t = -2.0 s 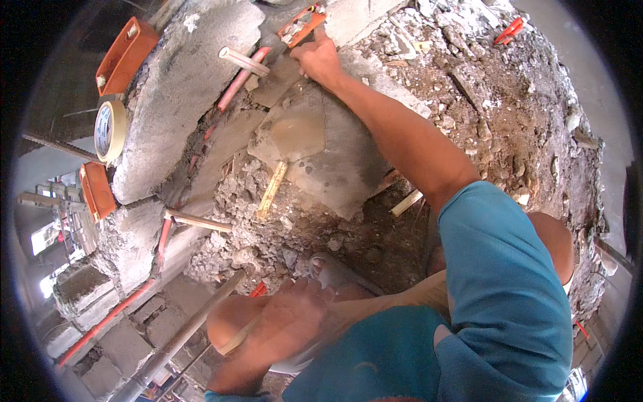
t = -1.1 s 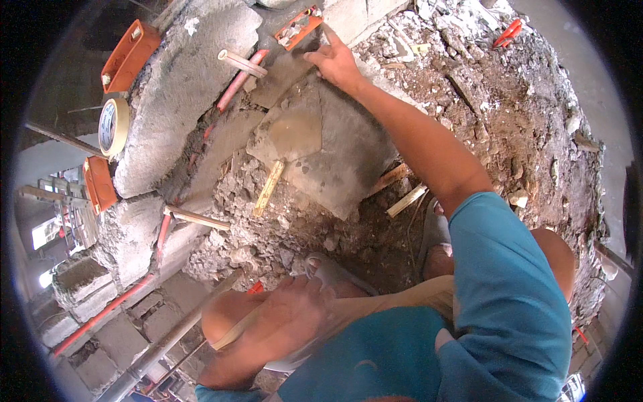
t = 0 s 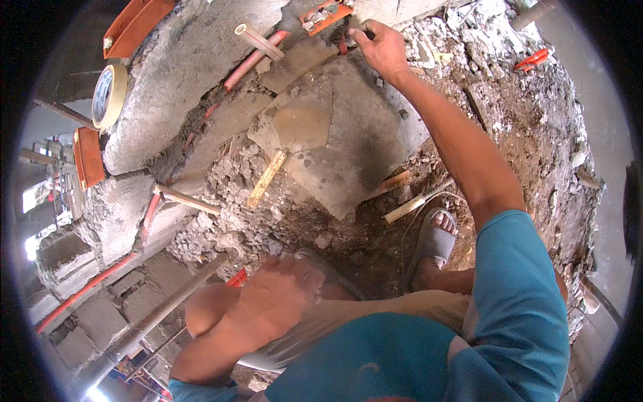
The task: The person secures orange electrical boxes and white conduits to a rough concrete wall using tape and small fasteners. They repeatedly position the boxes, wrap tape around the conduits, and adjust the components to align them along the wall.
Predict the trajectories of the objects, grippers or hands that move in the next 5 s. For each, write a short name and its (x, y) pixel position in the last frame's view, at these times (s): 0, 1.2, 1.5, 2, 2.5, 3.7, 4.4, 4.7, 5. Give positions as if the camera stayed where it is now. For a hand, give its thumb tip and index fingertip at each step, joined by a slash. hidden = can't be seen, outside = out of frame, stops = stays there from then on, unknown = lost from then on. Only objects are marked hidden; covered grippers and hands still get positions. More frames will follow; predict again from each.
left hand: (316, 299)/(313, 275) (329, 23)/(341, 28) (333, 21)/(341, 24) (334, 21)/(341, 25) (332, 21)/(338, 25) (329, 18)/(339, 16) (334, 15)/(340, 14) (330, 23)/(336, 28) (332, 58)/(333, 62)
right hand: (351, 32)/(363, 34) (346, 11)/(358, 21) (341, 10)/(355, 19) (346, 6)/(348, 16) (344, 6)/(348, 14) (337, 7)/(343, 13) (343, 11)/(351, 10) (340, 8)/(349, 11) (343, 7)/(350, 16)

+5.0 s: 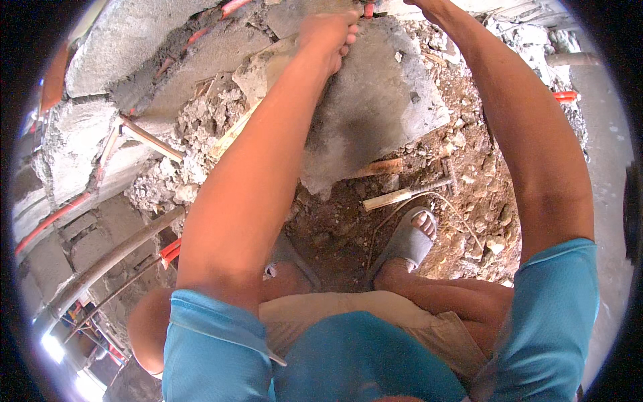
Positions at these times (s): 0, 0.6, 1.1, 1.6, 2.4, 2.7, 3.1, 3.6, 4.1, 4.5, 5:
left hand: (357, 13)/(355, 19) (332, 23)/(334, 29) (327, 32)/(329, 38) (336, 50)/(341, 58) (354, 1)/(360, 3) (351, 34)/(357, 38) (323, 172)/(315, 160) (250, 289)/(240, 254) (247, 293)/(245, 255) (234, 292)/(234, 254) (248, 303)/(255, 268)
right hand: outside outside outside outside outside outside outside outside outside outside (385, 14)/(406, 7)

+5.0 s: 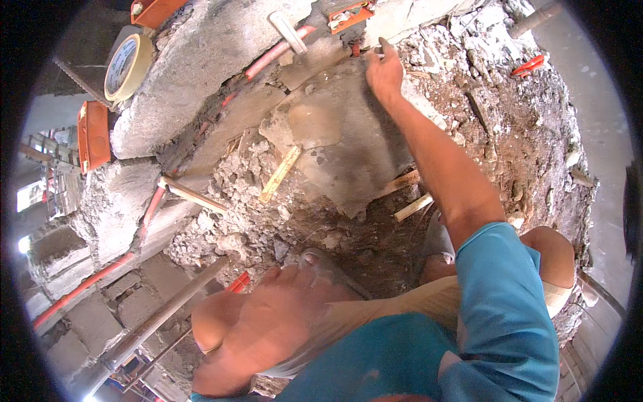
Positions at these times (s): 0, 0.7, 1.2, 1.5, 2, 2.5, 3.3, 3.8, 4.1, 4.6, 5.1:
left hand: (327, 309)/(326, 280) (329, 318)/(329, 293) (336, 321)/(335, 292) (333, 319)/(330, 291) (340, 318)/(339, 288) (344, 327)/(338, 294) (347, 324)/(342, 295) (345, 321)/(341, 289) (332, 316)/(331, 299) (348, 324)/(341, 294) (352, 312)/(342, 285)
right hand: (368, 51)/(382, 38) (323, 54)/(338, 40) (336, 57)/(356, 43) (317, 51)/(328, 42) (325, 61)/(336, 53) (327, 50)/(356, 35) (315, 39)/(339, 33) (332, 49)/(360, 38) (309, 39)/(322, 37) (312, 42)/(327, 36) (320, 40)/(339, 34)

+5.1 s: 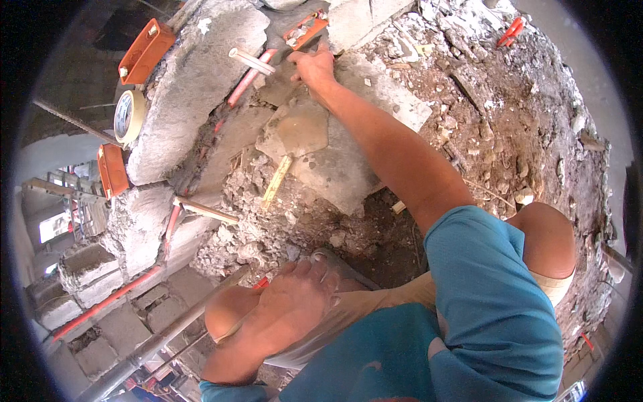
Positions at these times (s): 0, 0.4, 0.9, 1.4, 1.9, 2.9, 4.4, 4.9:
left hand: (338, 301)/(329, 277) (343, 317)/(337, 292) (335, 306)/(330, 288) (350, 273)/(341, 263) (319, 266)/(309, 250) (330, 261)/(329, 233) (314, 264)/(301, 246) (330, 295)/(320, 285)
right hand: (289, 57)/(307, 46) (273, 55)/(302, 40) (284, 63)/(292, 41) (324, 42)/(329, 30) (323, 41)/(322, 39) (329, 52)/(335, 41) (246, 193)/(247, 195) (234, 265)/(231, 263)

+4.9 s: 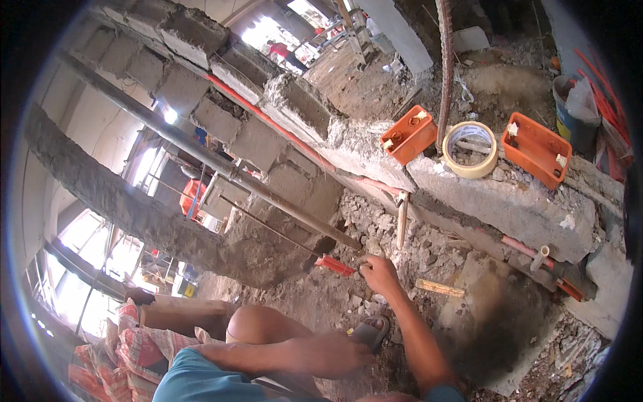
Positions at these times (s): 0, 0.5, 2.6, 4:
left hand: (354, 372)/(360, 361) (344, 389)/(352, 381) (490, 233)/(466, 237) (433, 214)/(412, 214)
right hand: (361, 266)/(362, 261) (382, 237)/(390, 234) (500, 288)/(511, 278) (506, 288)/(517, 282)

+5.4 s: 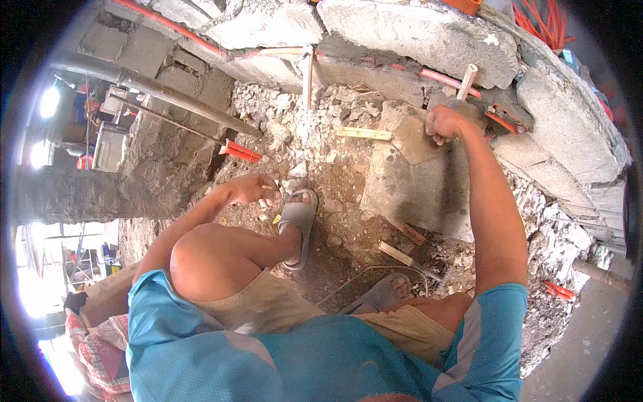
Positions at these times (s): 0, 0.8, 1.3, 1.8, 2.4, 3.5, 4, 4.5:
left hand: (279, 196)/(276, 199) (303, 236)/(310, 232) (298, 180)/(298, 184) (477, 122)/(461, 129) (514, 111)/(503, 123) (514, 109)/(507, 120) (513, 107)/(504, 120) (517, 112)/(509, 128)
right hand: (428, 131)/(434, 135) (377, 122)/(376, 110) (428, 139)/(436, 144) (525, 144)/(519, 156) (525, 123)/(518, 134) (526, 114)/(523, 126) (529, 119)/(536, 125) (525, 143)/(532, 122)

